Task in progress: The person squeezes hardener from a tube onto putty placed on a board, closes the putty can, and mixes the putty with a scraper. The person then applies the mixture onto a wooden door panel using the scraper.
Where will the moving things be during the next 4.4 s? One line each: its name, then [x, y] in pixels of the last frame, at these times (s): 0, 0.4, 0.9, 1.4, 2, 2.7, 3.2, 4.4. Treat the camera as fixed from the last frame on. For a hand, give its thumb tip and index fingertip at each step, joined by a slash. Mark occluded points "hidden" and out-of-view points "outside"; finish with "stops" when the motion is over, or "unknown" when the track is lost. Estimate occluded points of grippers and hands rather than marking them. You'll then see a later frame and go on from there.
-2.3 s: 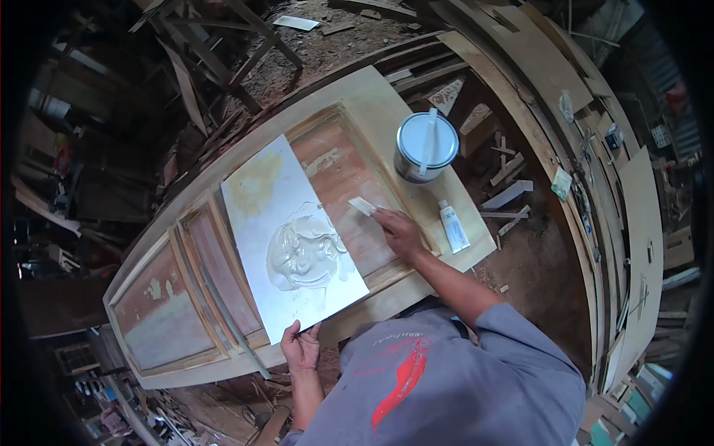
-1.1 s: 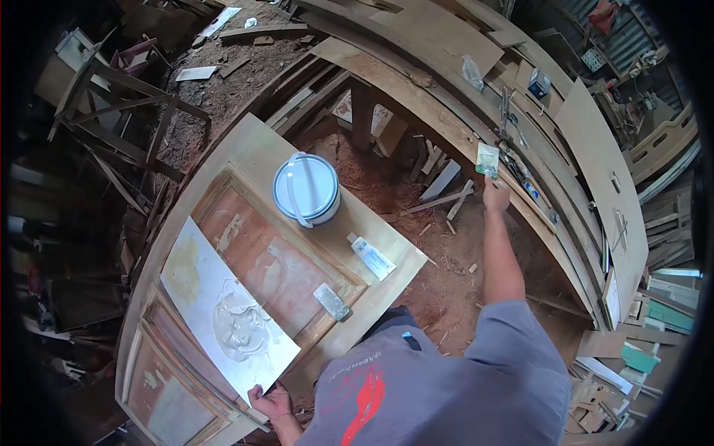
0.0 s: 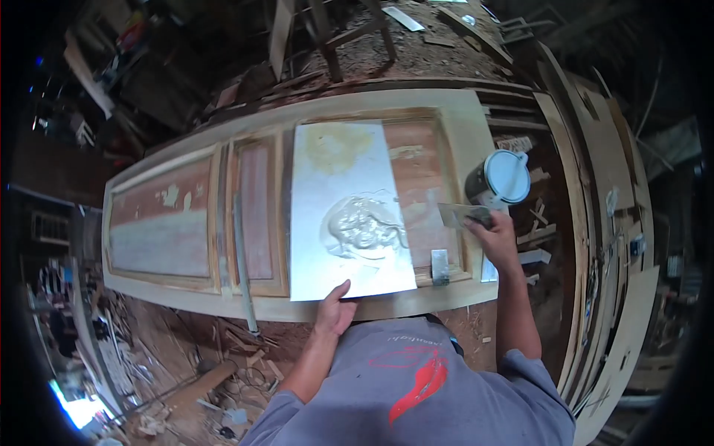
white mixing board: [349, 210] [337, 208] [334, 207] [332, 210] [328, 210] stops
green-handled putty scraper: [464, 216] [382, 199] [358, 237] [330, 241] [327, 237] [319, 217] [310, 237] [306, 229]
right hand: [469, 222]/[469, 213] [404, 197]/[401, 192] [394, 239]/[402, 238] [381, 251]/[369, 241] [370, 242]/[362, 239] [354, 211]/[353, 210] [364, 237]/[348, 232] [340, 218]/[336, 218]

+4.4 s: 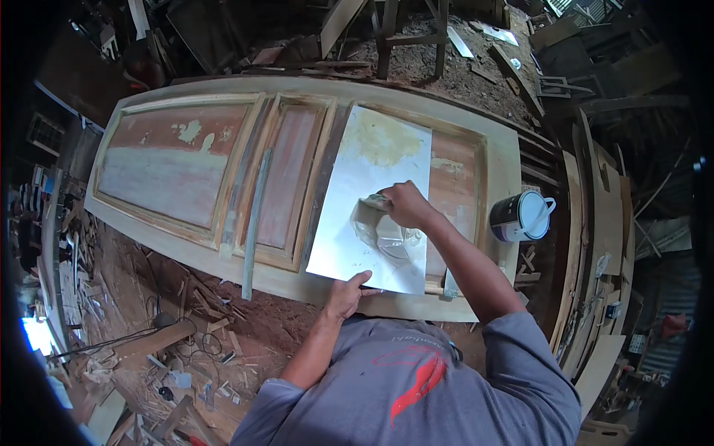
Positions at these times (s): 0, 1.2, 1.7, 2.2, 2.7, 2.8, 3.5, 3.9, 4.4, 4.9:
white mixing board: [375, 198] [369, 196] [376, 195] [374, 195] [363, 201] [360, 197] [293, 125] [294, 81] [310, 119] [298, 116]
green-handled putty scraper: [376, 205] [418, 210] [396, 207] [390, 221] [386, 230] [374, 216] [341, 119] [378, 80] [414, 132] [390, 139]
left hand: [368, 274]/[367, 262] [359, 267]/[359, 255] [360, 270]/[361, 259] [361, 269]/[361, 257] [352, 270]/[355, 262] [346, 267]/[352, 262] [260, 204]/[271, 191] [256, 153]/[273, 145] [288, 178]/[295, 173] [284, 171]/[288, 165]
right hand: [388, 206]/[382, 205] [424, 213]/[427, 210] [406, 219]/[402, 214] [407, 240]/[393, 232] [402, 236]/[386, 228] [386, 231]/[373, 221] [352, 127]/[356, 124] [389, 85]/[388, 79] [423, 136]/[420, 133] [392, 155]/[389, 144]

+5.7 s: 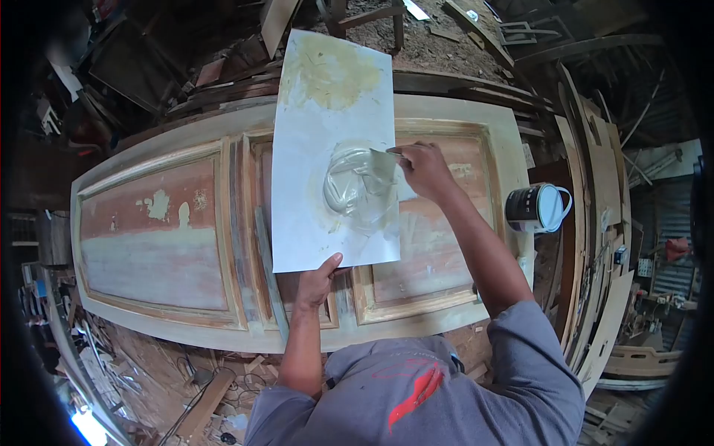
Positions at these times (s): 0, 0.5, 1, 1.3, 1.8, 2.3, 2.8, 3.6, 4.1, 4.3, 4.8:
white mixing board: [336, 151] [358, 129] [341, 135] [341, 133] [355, 130] [324, 138] [293, 156] [289, 153] stops
green-handled putty scraper: [385, 163] [426, 175] [427, 206] [445, 174] [402, 186] [425, 189] [442, 192] [452, 228] [462, 238] stops
long metal straightedge: [269, 273] [269, 273] hidden hidden hidden hidden hidden [275, 294] [388, 317] [420, 299] [482, 263]
left hand: [335, 255]/[330, 238] [360, 223]/[355, 211] [344, 226]/[339, 212] [339, 228]/[333, 213] [353, 227]/[347, 212] [321, 227]/[313, 211] [294, 231]/[292, 221] [285, 318]/[279, 317] [401, 365]/[398, 367] [425, 341]/[422, 342] [487, 306]/[484, 308]
right hand: [400, 159]/[395, 153] [439, 180]/[437, 178] [438, 223]/[428, 211] [449, 186]/[438, 180] [431, 198]/[415, 193] [438, 205]/[430, 190] [454, 207]/[444, 195] [461, 227]/[459, 226] [490, 248]/[490, 233] [558, 244]/[560, 230] [568, 181]/[568, 175]

